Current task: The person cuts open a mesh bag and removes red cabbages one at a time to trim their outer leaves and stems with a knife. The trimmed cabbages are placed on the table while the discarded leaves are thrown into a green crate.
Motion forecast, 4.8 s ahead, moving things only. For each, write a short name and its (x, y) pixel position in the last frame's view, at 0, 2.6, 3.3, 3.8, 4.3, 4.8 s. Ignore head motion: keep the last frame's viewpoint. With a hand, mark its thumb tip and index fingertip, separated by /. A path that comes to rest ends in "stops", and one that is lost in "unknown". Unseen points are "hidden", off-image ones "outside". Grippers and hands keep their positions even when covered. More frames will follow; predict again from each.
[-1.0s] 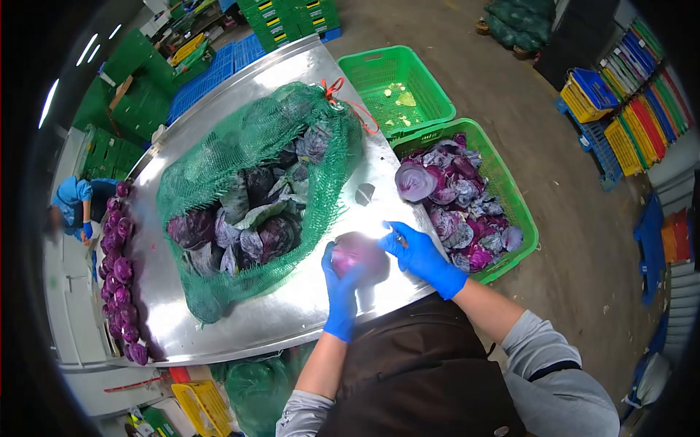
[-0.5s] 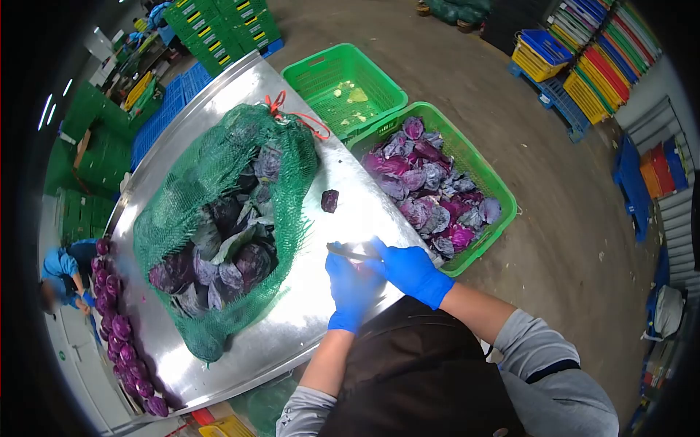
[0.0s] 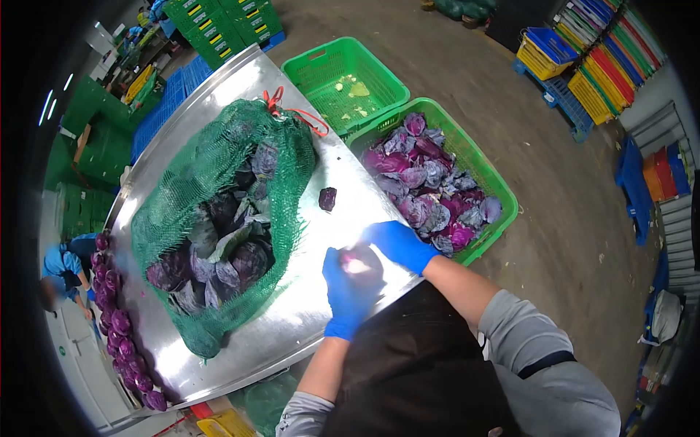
small red cabbage: (359, 270) (334, 269) (360, 268) (374, 283) (382, 288) (364, 258)
curved knife: hidden (389, 237) (390, 231) (387, 244) (396, 253) (385, 230)
left hand: (379, 281)/(342, 252) (302, 269)/(329, 251) (325, 252)/(357, 245) (342, 256)/(377, 254) (354, 264)/(386, 264) (378, 274)/(342, 232)
right hand: (368, 240)/(364, 237) (389, 274)/(386, 258) (374, 247)/(365, 225) (384, 272)/(366, 251) (393, 269)/(387, 260) (374, 243)/(367, 224)

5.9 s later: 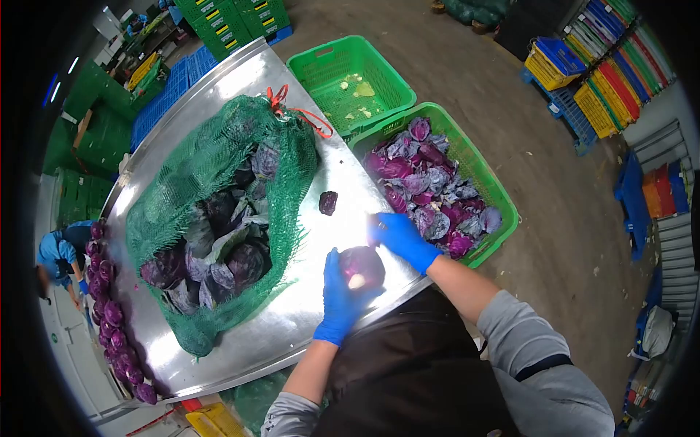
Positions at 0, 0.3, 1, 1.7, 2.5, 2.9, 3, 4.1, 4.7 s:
small red cabbage: (360, 270) (356, 266) (349, 273) (343, 274) (352, 281) (361, 282) (360, 281) (356, 302) (347, 289)
curved knife: (375, 222) (383, 221) (402, 220) (372, 258) (349, 265) (376, 266) (397, 248) (405, 217) (391, 260)
left hand: (380, 289)/(335, 253) (374, 280)/(342, 249) (367, 293)/(328, 253) (350, 277)/(323, 263) (337, 260)/(346, 257) (343, 265)/(363, 262) (335, 269)/(357, 261) (358, 328)/(333, 270) (355, 310)/(322, 258)
right hand: (376, 218)/(374, 217) (369, 256)/(372, 226) (396, 239)/(395, 221) (368, 266)/(368, 257) (352, 289)/(344, 258) (370, 282)/(363, 263) (385, 264)/(382, 252) (396, 231)/(396, 231) (367, 277)/(367, 239)

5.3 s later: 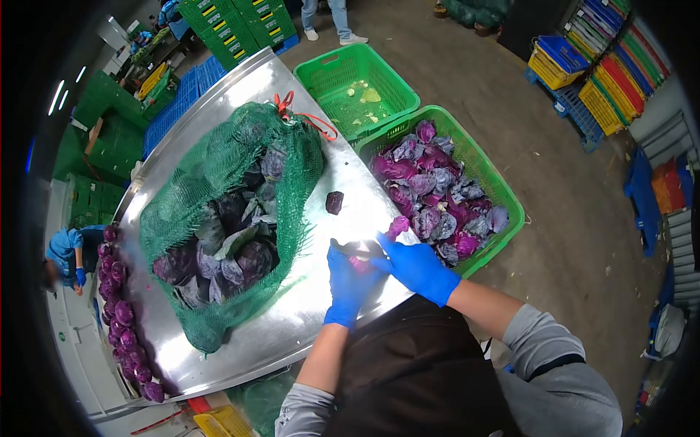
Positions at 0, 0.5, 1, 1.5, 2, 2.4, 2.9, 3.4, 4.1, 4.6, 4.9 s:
small red cabbage: (359, 264) (363, 269) (353, 261) (352, 269) (345, 276) (358, 274) (356, 273) (344, 273) (336, 278) (344, 262) (336, 258)
curved knife: (370, 253) (376, 247) (382, 241) (366, 240) (390, 234) (359, 249) (376, 237) (357, 259) (383, 215) (340, 255) (396, 216)
left hand: (388, 260)/(357, 238) (383, 276)/(360, 253) (375, 281)/(337, 244) (369, 275)/(344, 258) (356, 282)/(329, 252) (371, 288)/(336, 250) (368, 282)/(339, 255) (356, 278)/(333, 254) (348, 293)/(323, 252) (335, 259)/(332, 244) (311, 255)/(331, 243)
right hand: (377, 264)/(380, 235) (360, 230)/(372, 234) (378, 254)/(380, 240) (356, 255)/(367, 255) (387, 239)/(390, 236) (361, 269)/(361, 255) (375, 246)/(381, 243) (365, 271)/(366, 265) (382, 233)/(382, 221) (351, 275)/(342, 247) (387, 243)/(378, 221)

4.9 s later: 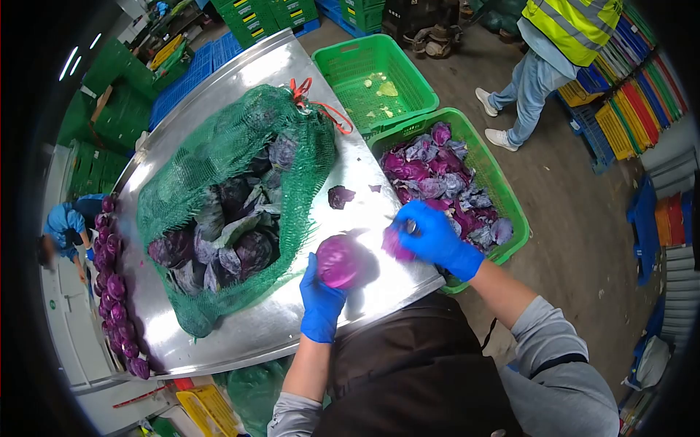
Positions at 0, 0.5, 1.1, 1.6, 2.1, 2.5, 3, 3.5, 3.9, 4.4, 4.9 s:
small red cabbage: (340, 261) (328, 288) (220, 348) (120, 306) stops
dark red cabbage: (250, 251) (250, 251) (250, 251) (250, 251) (248, 255) (254, 266) (355, 251) (370, 236) (373, 240) (346, 267) (355, 267)
curved knife: (406, 224) (362, 230) (385, 212) (375, 214) (227, 232) (270, 273) (413, 252) (399, 238) (398, 233) (378, 261) (426, 225)
large grey-green cabbage leaf: hidden hidden hidden hidden hidden hidden hidden hidden hidden (361, 230) (400, 210)
left hand: (314, 255)/(335, 243) (299, 270)/(331, 257) (221, 337)/(212, 320) (139, 315)/(145, 295) (233, 279)/(248, 270) (227, 296)/(238, 271) (371, 276)/(333, 231) (387, 259)/(367, 206) (389, 266)/(367, 215) (359, 270)/(326, 251) (351, 280)/(339, 240)
right hand: (394, 251)/(387, 227) (353, 251)/(347, 243) (375, 227)/(372, 221) (354, 229)/(351, 220) (223, 251)/(227, 227) (252, 289)/(258, 262) (395, 259)/(406, 252) (399, 248)/(402, 240) (396, 249)/(397, 238) (382, 269)/(382, 256) (414, 230)/(428, 202)

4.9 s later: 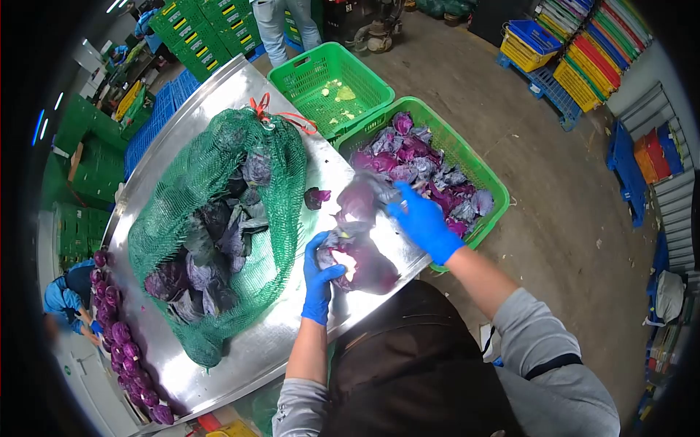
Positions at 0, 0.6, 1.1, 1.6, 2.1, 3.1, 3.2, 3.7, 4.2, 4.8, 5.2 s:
dark red cabbage: (343, 261) (350, 263) (350, 265) (344, 252) (350, 254) (349, 266) (346, 268) (348, 245) (346, 244) (347, 233) (339, 257)
curved knife: (400, 204) (377, 210) (367, 204) (368, 236) (359, 221) (345, 196) (371, 189) (370, 215) (350, 235) (351, 214) (409, 171)
large grey-green cabbage leaf: (372, 194) (399, 176) stops
left hand: (340, 271)/(322, 237) (359, 283)/(332, 235) (364, 285)/(316, 242) (361, 266)/(313, 235) (365, 259)/(319, 233) (362, 293)/(310, 238) (360, 294)/(313, 245) (368, 258)/(336, 217) (366, 234)/(351, 219) (374, 240)/(334, 222) (369, 275)/(318, 242)
right hand: (391, 212)/(397, 182) (367, 222)/(365, 208) (364, 209)/(366, 208) (357, 251)/(354, 216) (359, 209)/(365, 211) (342, 206)/(346, 204) (361, 200)/(367, 202) (362, 235)/(364, 198) (356, 245)/(365, 208) (364, 222)/(357, 216) (390, 191)/(399, 188)

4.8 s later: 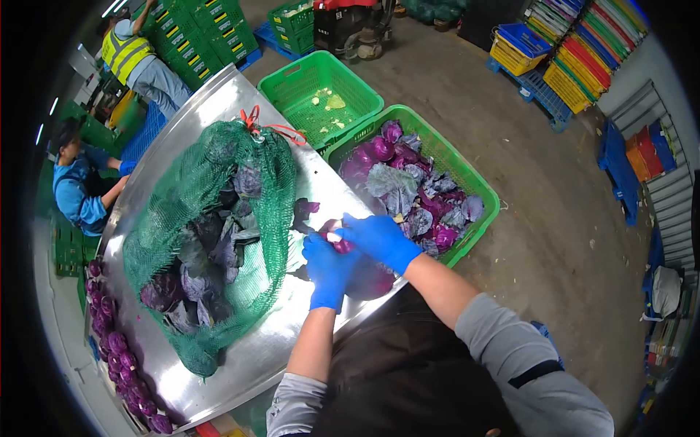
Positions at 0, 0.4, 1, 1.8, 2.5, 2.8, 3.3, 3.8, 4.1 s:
dark red cabbage: (337, 244) (330, 268) (341, 274) (329, 277) (325, 291) (329, 294) (328, 290) (312, 279) (318, 278)
curved knife: (340, 225) (397, 181) (347, 197) (361, 221) (357, 232) (347, 261) (333, 264) (315, 276) (346, 221)
left hand: (362, 250)/(323, 233) (358, 285)/(308, 253) (359, 296)/(318, 255) (340, 282)/(311, 259) (343, 306)/(309, 277) (342, 309)/(312, 276) (341, 305)/(312, 269) (312, 282)/(294, 267) (300, 279)/(302, 265)
right hand: (353, 233)/(346, 227) (378, 202)/(388, 198) (346, 211)/(344, 200) (356, 236)/(351, 220) (350, 244)/(347, 219) (345, 272)/(343, 262) (339, 275)/(332, 264) (330, 281)/(319, 260) (350, 248)/(348, 245)

